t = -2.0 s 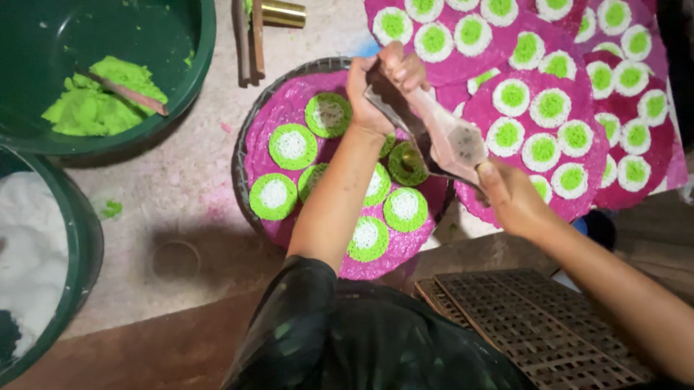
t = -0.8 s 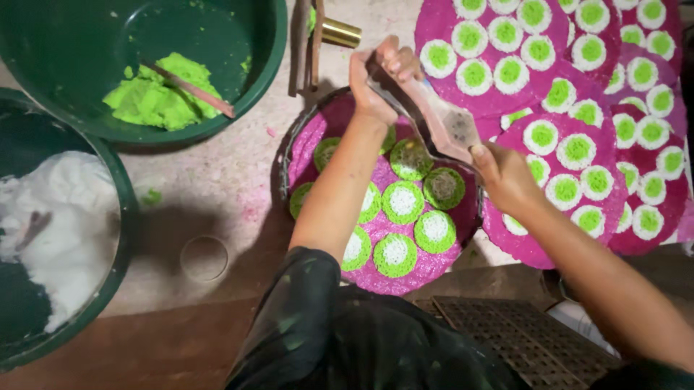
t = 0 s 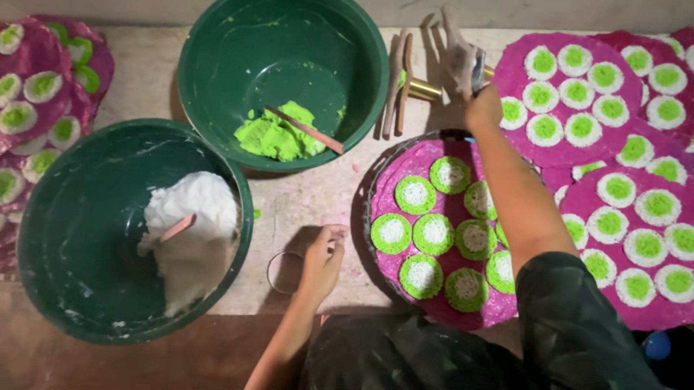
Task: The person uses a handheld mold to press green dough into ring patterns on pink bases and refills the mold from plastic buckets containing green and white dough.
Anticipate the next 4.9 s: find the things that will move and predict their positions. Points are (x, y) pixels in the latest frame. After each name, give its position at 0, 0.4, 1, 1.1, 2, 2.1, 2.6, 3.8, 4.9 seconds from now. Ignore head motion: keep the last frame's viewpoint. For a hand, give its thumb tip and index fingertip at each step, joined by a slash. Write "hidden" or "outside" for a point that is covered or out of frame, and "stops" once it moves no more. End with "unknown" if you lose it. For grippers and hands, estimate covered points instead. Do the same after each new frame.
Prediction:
wooden dough press with brass nozzle and white plunger: (464, 67) (444, 61) (444, 61) (444, 61) (444, 61) (444, 61) (444, 61) (444, 61) (503, 24)
pink mat with green-rimmed dough rounds: (447, 231) (447, 231) (460, 239) (462, 241) (691, 259) (687, 258) outside (685, 172) (673, 165)
round woven tray with pink liner: (450, 225) (459, 237) (435, 208) (435, 208) (435, 208) (435, 208) (435, 208) (495, 213) (522, 220)
left hand: (343, 241)/(346, 229) (384, 217)/(385, 202) (393, 201)/(389, 189) (393, 201)/(389, 191) (669, 197)/(679, 191) (675, 190)/(683, 184) outside (487, 255)/(481, 245) (389, 269)/(388, 263)
right hand: (460, 91)/(482, 91) (471, 124)/(483, 105) (555, 267)/(569, 260) (560, 265)/(574, 262) outside outside outside (682, 202)/(686, 196) (519, 60)/(530, 56)

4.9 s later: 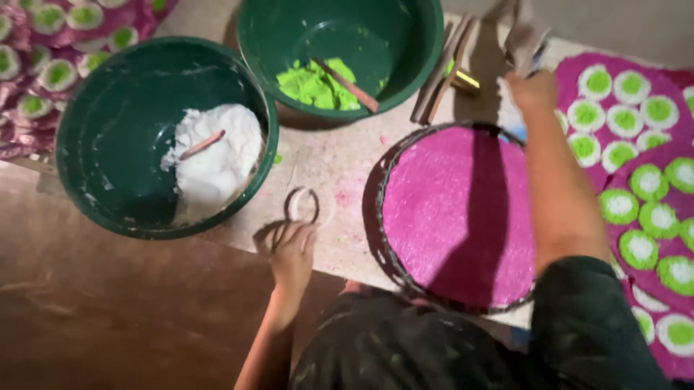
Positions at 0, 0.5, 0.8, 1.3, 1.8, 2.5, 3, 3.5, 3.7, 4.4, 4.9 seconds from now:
wooden dough press with brass nozzle and white plunger: (525, 41) (487, 179) (445, 201) (423, 199) (406, 189) (568, 174) (577, 223) (450, 358) (448, 364) (292, 228) (123, 142)
small thin ring mold: (309, 206) (309, 206) (309, 206) (309, 206) (309, 206) (413, 222) (437, 177) (429, 149) stops
wooden spatula for white dough: (203, 145) (203, 145) (203, 145) (203, 145) (203, 145) (203, 145) (203, 145) (203, 145) (203, 145) (203, 145) (151, 139)
left hand: (319, 235)/(319, 229) (383, 190)/(400, 163) (341, 164)/(370, 171) (334, 176)/(355, 185) (321, 167)/(343, 178) (426, 250)/(396, 196) (475, 231)/(457, 155) outside outside (205, 295)/(229, 290) (27, 169)/outside
right hand: (513, 74)/(528, 73) (522, 209)/(505, 227) (478, 217)/(482, 248) (447, 211)/(472, 232) (434, 211)/(451, 223) (610, 226)/(565, 234) (619, 300)/(589, 292) outside outside (267, 227)/(248, 227) (119, 151)/(113, 140)

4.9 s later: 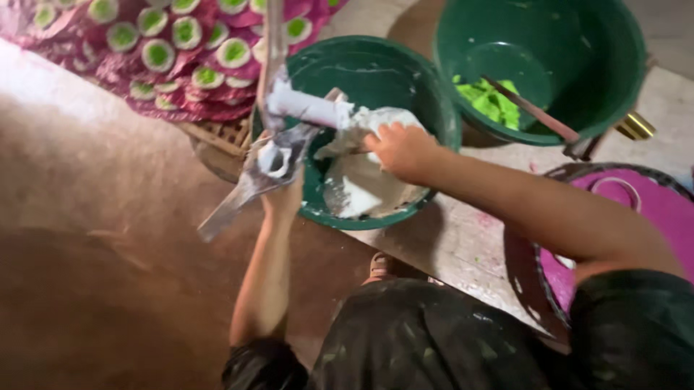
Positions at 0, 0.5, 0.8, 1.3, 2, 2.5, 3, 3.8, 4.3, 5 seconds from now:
wooden dough press with brass nozzle and white plunger: (278, 135) (279, 144) (282, 142) (301, 132) (330, 144) (311, 135) (330, 137) (323, 142) (315, 138) (295, 107)
wooden spatula for white dough: (363, 146) (414, 133) (420, 183) (460, 165) (456, 138) (448, 133) (435, 137) (470, 125) (482, 112) (395, 115)
left hand: (300, 159)/(282, 140) (305, 156)/(280, 140) (306, 153)/(282, 139) (316, 139)/(298, 119) (346, 158)/(340, 142) (326, 142)/(316, 118) (338, 147)/(328, 121) (333, 156)/(325, 130) (325, 140)/(312, 107) (310, 111)/(290, 91)
right hand: (380, 158)/(374, 146) (393, 142)/(376, 140) (415, 191)/(375, 182) (465, 169)/(435, 159) (433, 146)/(415, 138) (438, 139)/(416, 130) (398, 135)/(371, 126) (439, 134)/(420, 126) (462, 121)/(432, 111) (395, 132)/(374, 102)

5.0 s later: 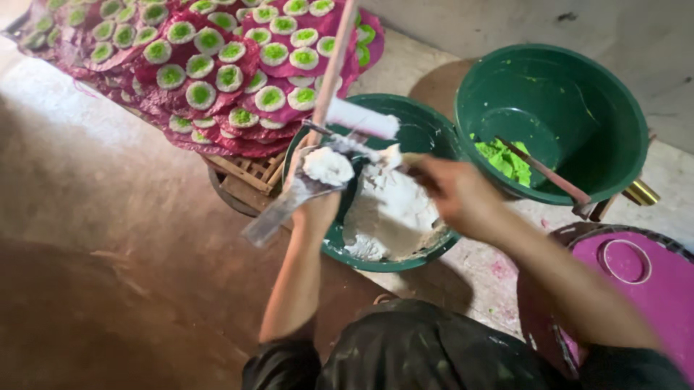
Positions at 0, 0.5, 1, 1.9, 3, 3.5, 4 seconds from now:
wooden dough press with brass nozzle and white plunger: (325, 157) (334, 153) (348, 154) outside outside outside outside
round woven tray with pink liner: (640, 303) (640, 303) (640, 303) (640, 303) (689, 374) stops
small thin ring mold: (626, 261) (626, 261) (626, 261) (626, 261) (626, 261) (618, 356) (634, 370)
wooden spatula for white dough: (418, 165) (404, 185) (405, 227) (374, 245) stops
left hand: (339, 162)/(322, 143) (346, 168)/(330, 143) (363, 194)/(365, 179) outside (575, 349)/(565, 308) (618, 382)/(655, 331) outside
right hand: (420, 190)/(401, 161) (407, 197)/(395, 186) (434, 222)/(420, 192) outside outside outside outside

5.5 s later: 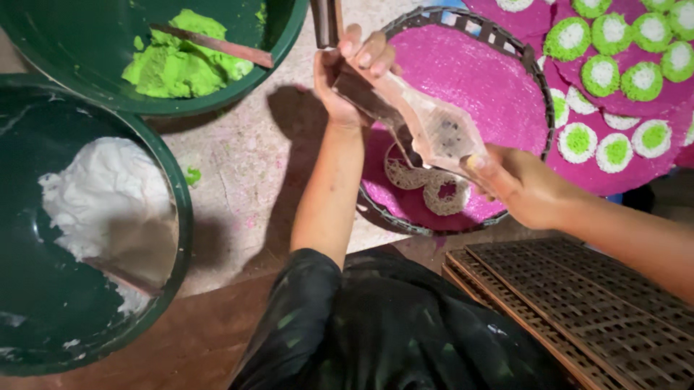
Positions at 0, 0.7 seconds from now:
wooden dough press with brass nozzle and white plunger: (434, 130) (549, 124)
left hand: (322, 55)/(347, 60) (413, 147)/(407, 89)
right hand: (475, 156)/(475, 183) (608, 161)/(542, 169)

